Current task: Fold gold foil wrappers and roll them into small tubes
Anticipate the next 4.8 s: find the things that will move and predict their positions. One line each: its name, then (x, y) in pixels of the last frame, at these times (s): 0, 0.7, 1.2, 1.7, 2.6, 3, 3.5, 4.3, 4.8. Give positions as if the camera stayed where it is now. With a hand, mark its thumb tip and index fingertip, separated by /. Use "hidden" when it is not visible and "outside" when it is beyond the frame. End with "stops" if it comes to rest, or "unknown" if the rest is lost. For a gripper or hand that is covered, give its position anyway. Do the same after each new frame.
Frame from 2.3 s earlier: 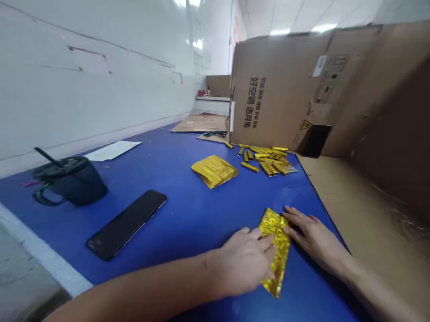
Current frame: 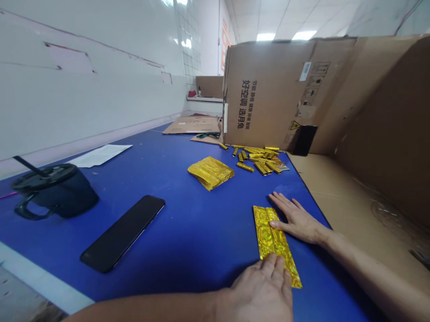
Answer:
folded gold foil wrapper: (273, 241) (273, 246) (269, 243) (267, 242) (269, 244) (267, 239) (268, 232) (270, 226) (270, 229)
left hand: (283, 296)/(287, 272) (282, 289)/(283, 273) outside/(285, 268) (282, 293)/(285, 265) (284, 290)/(289, 272) (283, 292)/(290, 276) (285, 286)/(288, 273) (287, 281)/(289, 264) (287, 284)/(291, 265)
right hand: (271, 222)/(269, 196) (243, 231)/(235, 205) (240, 205)/(242, 190) (240, 202)/(243, 188) (243, 217)/(241, 196) (240, 203)/(242, 186) (244, 196)/(246, 180) (250, 190)/(254, 173) (244, 198)/(245, 181)

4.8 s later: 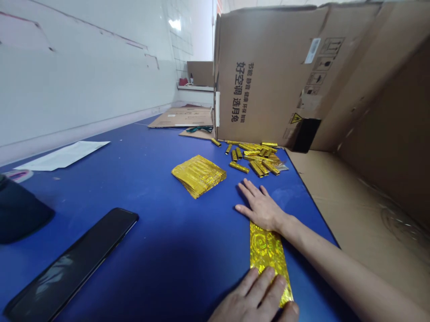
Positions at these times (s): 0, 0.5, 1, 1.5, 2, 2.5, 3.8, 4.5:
folded gold foil wrapper: (267, 250) (272, 259) (273, 262) (271, 257) (271, 257) (271, 252) (272, 258) (274, 258)
left hand: outside/(293, 302) outside/(299, 278) outside/(302, 298) outside/(306, 305) outside/(304, 316) outside/(301, 317) (275, 314)/(284, 269) (278, 321)/(287, 277)
right hand: (237, 209)/(238, 186) (235, 214)/(235, 189) (239, 240)/(233, 211) (242, 212)/(243, 190) (242, 213)/(242, 190) (247, 297)/(233, 232) (243, 227)/(242, 196) (241, 228)/(241, 197)

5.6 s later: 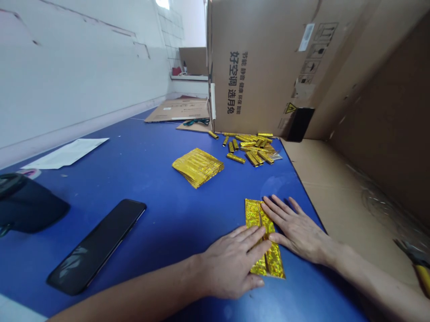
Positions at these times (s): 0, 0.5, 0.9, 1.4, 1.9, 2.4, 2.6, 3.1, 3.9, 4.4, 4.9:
folded gold foil wrapper: (263, 234) (263, 234) (263, 234) (263, 234) (263, 235) (261, 237) (261, 238) (262, 238) (261, 239) (255, 230) (259, 226)
left hand: (266, 288)/(273, 241) (268, 287)/(272, 243) (267, 287)/(271, 245) (267, 287)/(272, 244) (267, 288)/(273, 245) outside/(272, 251) outside/(279, 275) outside/(291, 269) outside/(286, 272) outside/(264, 268) (284, 296)/(270, 223)
right hand: (269, 238)/(261, 206) (269, 231)/(264, 204) (269, 212)/(269, 218) (270, 217)/(277, 228) (266, 214)/(260, 213) unknown

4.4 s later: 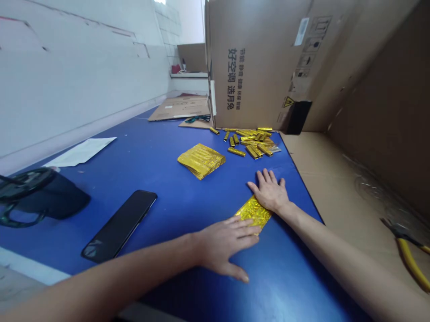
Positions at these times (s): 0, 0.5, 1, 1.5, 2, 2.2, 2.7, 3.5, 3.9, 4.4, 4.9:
folded gold foil wrapper: (254, 214) (258, 211) (261, 209) (255, 211) (252, 214) (251, 214) (250, 213) (249, 217) (244, 228) (242, 220) (242, 216)
left hand: (251, 291)/(262, 243) (277, 262)/(267, 207) (275, 263)/(264, 211) (270, 252)/(266, 211) unknown
right hand: (249, 182)/(258, 172) (250, 183)/(262, 173) (265, 168)/(274, 158) (245, 194)/(244, 179) (262, 206)/(255, 189) (264, 223)/(258, 198) (256, 235)/(261, 205) (248, 300)/(248, 242) (246, 294)/(231, 264) (238, 299)/(232, 239) (237, 309)/(227, 244)

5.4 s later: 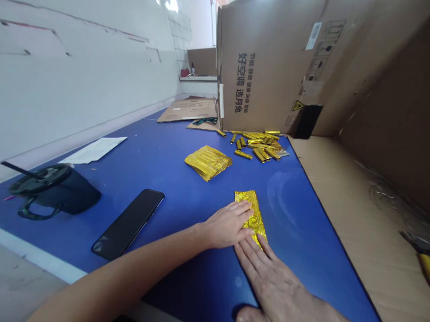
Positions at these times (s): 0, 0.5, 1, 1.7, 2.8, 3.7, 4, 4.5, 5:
left hand: (253, 234)/(255, 213) (254, 233)/(254, 213) (254, 239)/(255, 212) (255, 239)/(255, 213) (262, 258)/(266, 233) outside/(273, 258) outside/(272, 259) outside/(273, 259) (254, 290)/(266, 255)
right hand: (242, 313)/(234, 247) (252, 317)/(238, 250) (256, 218)/(252, 193) (256, 208)/(256, 187) unknown

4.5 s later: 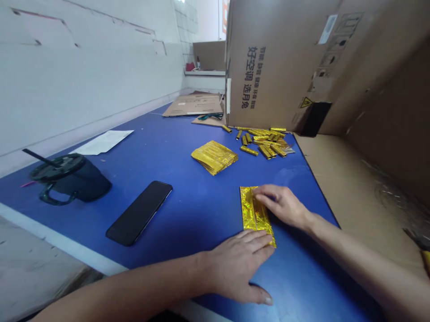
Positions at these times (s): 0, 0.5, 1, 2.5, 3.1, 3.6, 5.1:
folded gold foil wrapper: (256, 215) (257, 208) (257, 211) (257, 209) (257, 210) (258, 208) (258, 202)
left hand: (275, 306)/(278, 249) (260, 276)/(272, 245) (261, 281)/(271, 242) (262, 254)/(261, 229) (257, 249)/(260, 228) (257, 246)/(263, 230) (250, 218)/(262, 209)
right hand: (258, 194)/(250, 193) (262, 236)/(252, 205) (258, 207)/(252, 187) (275, 250)/(263, 239) (273, 244)/(264, 246) (269, 243)/(264, 244) (270, 220)/(266, 226)

